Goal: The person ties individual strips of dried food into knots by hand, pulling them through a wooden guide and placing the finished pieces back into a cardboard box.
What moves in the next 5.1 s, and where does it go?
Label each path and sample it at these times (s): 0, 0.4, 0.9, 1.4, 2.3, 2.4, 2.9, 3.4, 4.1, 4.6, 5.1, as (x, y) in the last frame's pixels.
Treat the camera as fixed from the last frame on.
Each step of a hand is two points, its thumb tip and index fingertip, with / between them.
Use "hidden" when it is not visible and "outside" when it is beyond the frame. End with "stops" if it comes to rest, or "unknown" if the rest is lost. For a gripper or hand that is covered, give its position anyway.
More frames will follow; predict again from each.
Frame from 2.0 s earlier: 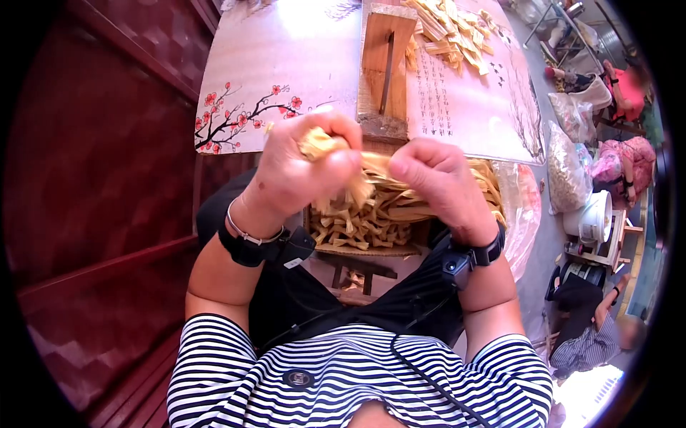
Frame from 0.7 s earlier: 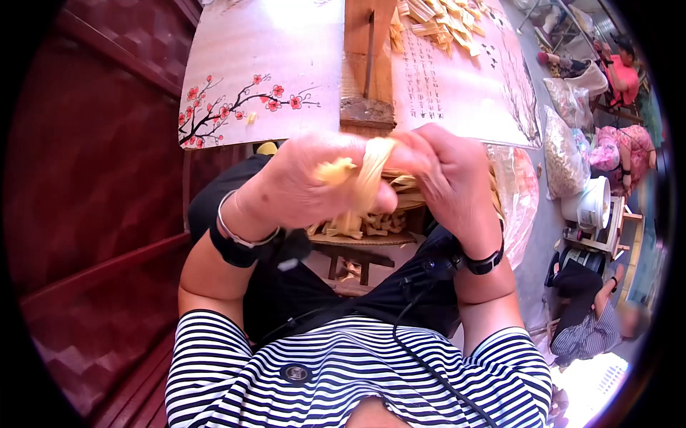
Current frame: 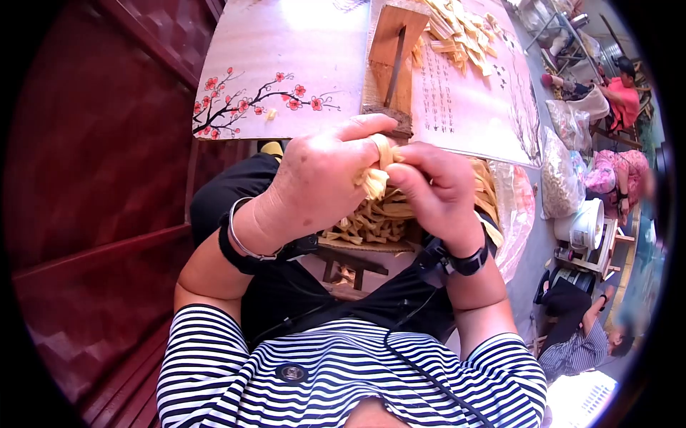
yellow dried tofu skin strip: (379, 164) (377, 173) (360, 163) (345, 86) (338, 132) (330, 147) (376, 185) (378, 157) (355, 150) (367, 110) (379, 175)
left hand: (377, 169)/(380, 151) (371, 159)/(373, 162) (368, 151)/(366, 145) (356, 79)/(353, 80) (329, 123)/(356, 112) (351, 129)/(367, 125) (405, 227)/(417, 209) (374, 164)/(384, 139) (329, 121)/(349, 116) (362, 104)/(364, 99) (407, 189)/(399, 143)
right hand: (391, 166)/(395, 166) (410, 163)/(397, 209) (395, 162)/(389, 185) (433, 88)/(444, 98) (368, 143)/(377, 121) (367, 143)/(375, 116) (403, 141)/(403, 151) (403, 152)/(401, 149) (411, 157)/(394, 202) (421, 113)/(425, 121) (425, 116)/(443, 118)

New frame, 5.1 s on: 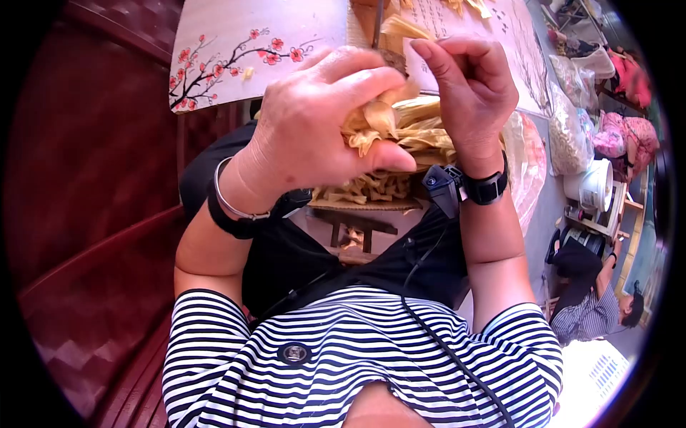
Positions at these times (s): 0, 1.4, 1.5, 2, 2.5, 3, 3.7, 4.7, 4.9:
yellow dried tofu skin strip: hidden (397, 177) (401, 201) (385, 139) (374, 113) (361, 92) (368, 35) (379, 145) (361, 106)
left hand: (407, 134)/(391, 80) (407, 187)/(416, 197) (402, 250)/(423, 230) (419, 174)/(400, 118) (359, 105)/(367, 94) (305, 57)/(323, 45) (350, 20)/(338, 21) (408, 163)/(430, 113) (388, 113)/(387, 76)
right hand: (419, 49)/(441, 52) (376, 114)/(386, 109) (404, 93)/(408, 93) (382, 119)/(346, 124) (386, 119)/(378, 100) (426, 99)/(402, 150) (409, 29)/(416, 31) (377, 128)/(387, 159) (406, 77)/(390, 82)

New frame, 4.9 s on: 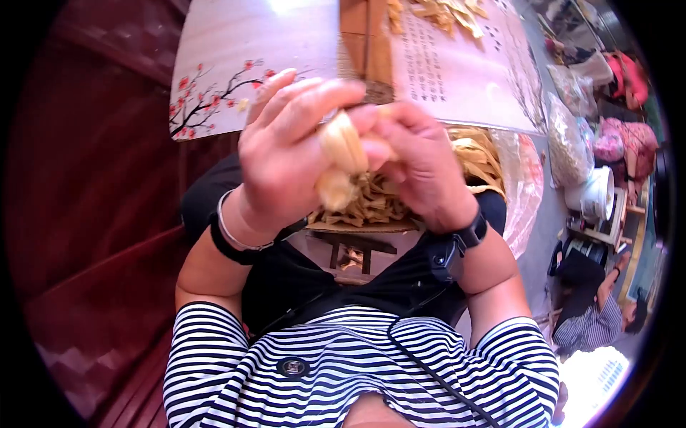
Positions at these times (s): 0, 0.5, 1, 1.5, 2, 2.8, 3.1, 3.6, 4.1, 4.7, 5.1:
yellow dried tofu skin strip: (343, 147) (356, 150) (352, 116) (314, 65) (375, 225) (357, 163) (340, 139) (350, 118) (314, 77) (375, 158) (351, 130)
left hand: (369, 152)/(366, 117) (343, 126)/(345, 127) (336, 108)/(334, 101) (318, 52)/(320, 46) (368, 300)/(383, 282) (349, 149)/(356, 139) (281, 99)/(314, 101) (331, 107)/(327, 98) (325, 63)/(318, 62) (384, 196)/(394, 169) (366, 140)/(362, 110)
right hand: (386, 115)/(371, 121) (374, 131)/(364, 174) (387, 111)/(385, 122) (419, 57)/(428, 62) (393, 122)/(401, 122) (364, 146)/(368, 152) (395, 131)/(390, 189) (384, 120)/(385, 126) (403, 73)/(418, 76) (375, 126)/(376, 138) (382, 116)/(367, 117)

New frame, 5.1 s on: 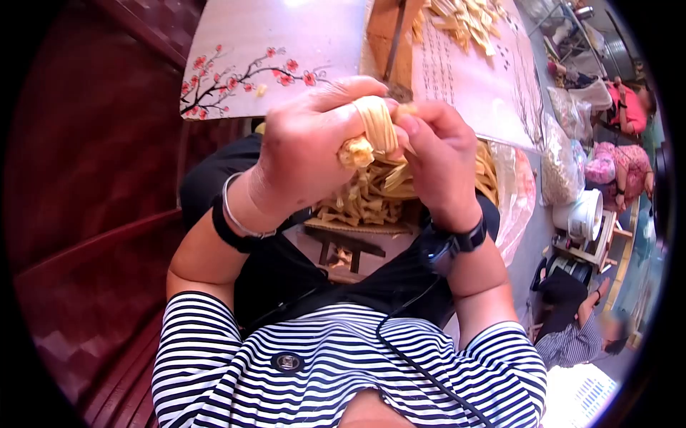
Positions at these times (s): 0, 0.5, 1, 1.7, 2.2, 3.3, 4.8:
yellow dried tofu skin strip: (374, 126) (362, 126) (348, 132) (421, 142) (418, 257) (371, 142) (372, 63)
left hand: (388, 138)/(389, 109) (352, 91)/(353, 97) (367, 114)/(369, 112) (414, 154)/(407, 161) (406, 288)/(408, 280) (374, 144)/(380, 133) (365, 56)/(368, 52)
right hand: (406, 117)/(390, 116) (393, 130)/(380, 179) (393, 128)/(386, 177) (539, 91)/(553, 80) (422, 175)/(438, 173) (376, 158)/(389, 133) (414, 64)/(415, 64)

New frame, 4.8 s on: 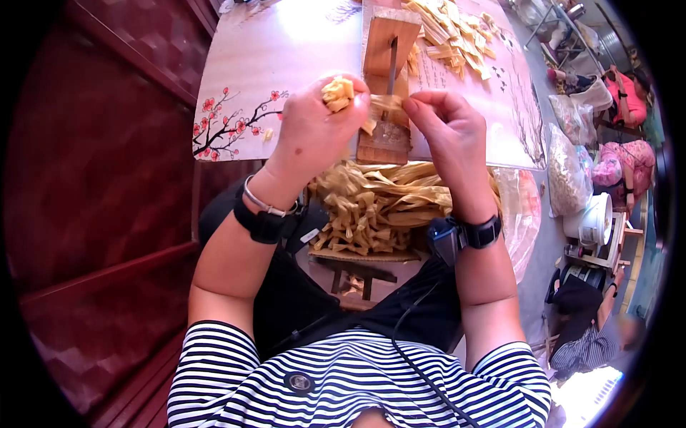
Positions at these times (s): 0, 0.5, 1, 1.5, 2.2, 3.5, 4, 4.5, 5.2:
yellow dried tofu skin strip: (370, 105) (368, 212) hidden hidden hidden hidden hidden hidden hidden
yellow dried tofu skin strip: hidden hidden (390, 177) (413, 182) (432, 289) (403, 110) (383, 139) (398, 237) (390, 172)
left hand: (363, 99)/(365, 94) (369, 231)/(376, 211) (344, 195)/(363, 169) (357, 204)/(374, 170) (381, 247)/(400, 242) (400, 77)/(406, 48) (338, 69)/(356, 71) (420, 297)/(430, 263) (400, 168)/(403, 150)
right hand: (409, 103)/(411, 101) (400, 216)/(398, 199) (425, 191)/(428, 180) (464, 197)/(466, 191) unknown

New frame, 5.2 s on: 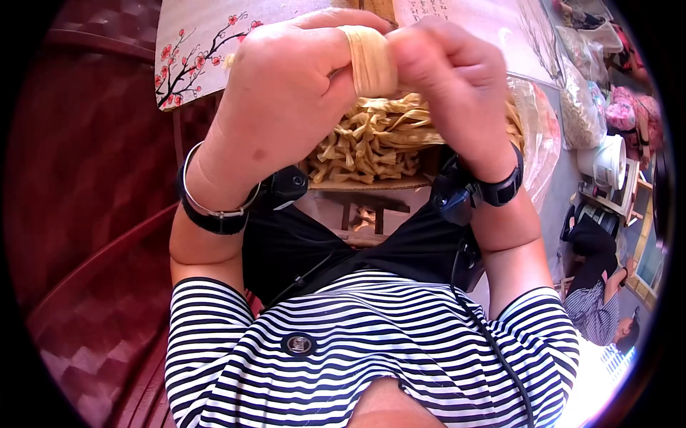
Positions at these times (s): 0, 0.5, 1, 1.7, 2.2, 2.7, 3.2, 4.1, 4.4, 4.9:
yellow dried tofu skin strip: (371, 62) (355, 24) outside (433, 165) (350, 62) (356, 70) (339, 46) (356, 65) (334, 58) (341, 54)
left hand: (385, 56)/(386, 35) outside outside (445, 185)/(408, 188) (384, 64)/(364, 16) (342, 41)/(339, 41) (322, 24)/(327, 29) (406, 89)/(388, 115) (400, 77)/(390, 59) (353, 61)/(346, 36)
right hand: (379, 46)/(382, 62) (405, 20)/(391, 101) outside (423, 68)/(440, 63) (384, 27)/(360, 28) (373, 41)/(365, 93) (378, 34)/(380, 68) (366, 112)/(391, 92) (361, 47)/(342, 53) (374, 51)/(361, 45)

